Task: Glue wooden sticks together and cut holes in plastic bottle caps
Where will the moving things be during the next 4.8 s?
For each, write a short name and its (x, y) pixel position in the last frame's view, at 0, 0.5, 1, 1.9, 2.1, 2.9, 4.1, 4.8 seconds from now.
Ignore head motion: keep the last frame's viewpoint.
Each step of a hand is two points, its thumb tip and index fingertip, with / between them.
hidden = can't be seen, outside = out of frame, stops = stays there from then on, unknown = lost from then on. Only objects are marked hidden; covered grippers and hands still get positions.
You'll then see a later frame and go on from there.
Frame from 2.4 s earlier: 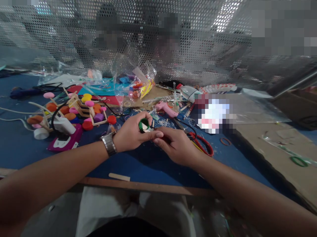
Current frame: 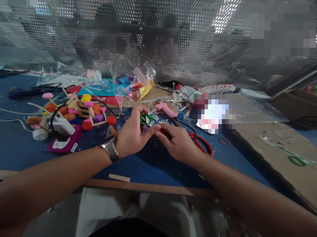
left hand: (162, 126)/(149, 113) (163, 129)/(150, 120) (166, 130)/(149, 125) (162, 129)/(150, 118) (163, 128)/(149, 123) stops
right hand: (154, 131)/(154, 135) (153, 134)/(152, 138) (152, 136)/(153, 140) (154, 133)/(156, 139) (151, 136)/(155, 141) (154, 132)/(159, 139) stops

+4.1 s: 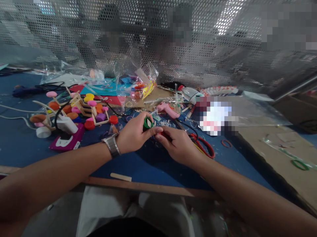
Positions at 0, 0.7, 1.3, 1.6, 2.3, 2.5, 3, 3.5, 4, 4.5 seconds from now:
green bottle cap: (148, 123) (148, 121) (146, 122) (143, 118) (143, 116) (143, 117) (130, 108) (148, 116) (149, 128) (150, 131)
red utility knife: (164, 134) (165, 133) (164, 131) (165, 129) (168, 128) (169, 125) (165, 124) (167, 122) stops
left hand: (165, 126)/(152, 123) (163, 127)/(152, 121) (163, 125)/(152, 120) (164, 123)/(150, 115) (144, 98)/(151, 115) (147, 100)/(150, 115) (141, 103)/(136, 108) (151, 120)/(150, 124) (151, 133)/(153, 127) (154, 139)/(155, 132)
right hand: (154, 134)/(160, 141) (155, 133)/(162, 140) (155, 132)/(156, 137) (157, 131)/(157, 134) (160, 128)/(161, 130) (160, 127)/(161, 124) (160, 128)/(159, 121) (161, 125)/(160, 120) (162, 122)/(161, 116) (163, 124)/(159, 115)

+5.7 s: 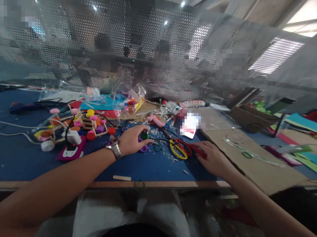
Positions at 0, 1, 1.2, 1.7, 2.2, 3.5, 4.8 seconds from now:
green bottle cap: (145, 135) (140, 124) (137, 122) (137, 122) (140, 124) (145, 128) (136, 120)
pink hot glue gun: (156, 120) (160, 111) (164, 106) (170, 102) (175, 112) (181, 117) (181, 115)
left hand: (151, 140)/(149, 133) (144, 124)/(142, 124) (143, 123)/(141, 122) (142, 122)/(138, 121) (147, 125)/(144, 124) (150, 129)/(147, 125) (144, 119)/(138, 119)
right hand: (197, 152)/(188, 145) (161, 117)/(161, 110) (165, 112)/(164, 106) (168, 103)/(164, 111) (167, 117)/(167, 116) (172, 121)/(165, 120) (173, 116)/(170, 113)

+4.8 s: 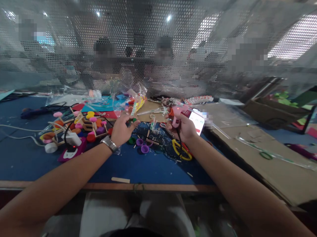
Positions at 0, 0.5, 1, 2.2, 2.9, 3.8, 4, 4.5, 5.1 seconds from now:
green bottle cap: (134, 120) (135, 119) (143, 136) (146, 143) (143, 156) (144, 147) (145, 152) (146, 135) (139, 126)
pink hot glue gun: (176, 114) (174, 115) (176, 113) (175, 114) (174, 117) (168, 119) (168, 120) (172, 116) (170, 124)
left hand: (142, 119)/(136, 120) (142, 121)/(138, 116) (147, 139)/(145, 134) (149, 148)/(151, 142) (147, 162)/(149, 155) (148, 152)/(146, 145) (148, 156)/(150, 149) (152, 138)/(149, 135) (144, 131)/(139, 122)
right hand: (173, 114)/(169, 112) (169, 117)/(168, 112) (168, 116)/(173, 115) (163, 120)/(169, 118) (163, 120)/(163, 116) (165, 122)/(160, 129) (164, 122)/(161, 129) (170, 120)/(164, 125) (158, 129)/(157, 129)

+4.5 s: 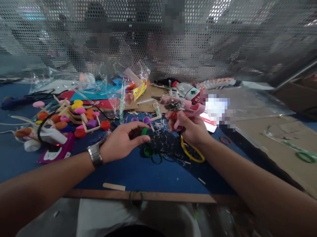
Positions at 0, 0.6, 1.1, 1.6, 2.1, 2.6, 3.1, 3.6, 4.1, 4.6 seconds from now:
green bottle cap: (145, 132) (135, 119) (139, 119) (142, 121) stops
pink hot glue gun: (182, 107) (178, 117) (186, 121) (180, 126) (179, 127) (181, 127) stops
left hand: (152, 137)/(149, 131) (142, 126)/(135, 115) (143, 125)/(138, 115) (144, 129)/(141, 117) (145, 130)/(142, 117) stops
right hand: (179, 112)/(170, 118) (161, 123)/(160, 122) (166, 124)/(162, 118) (166, 131)/(166, 127) (168, 133)/(163, 129) (169, 132)/(162, 128) (167, 131)/(162, 130) (166, 131)/(162, 128) (166, 132)/(156, 132) (166, 131)/(154, 129)

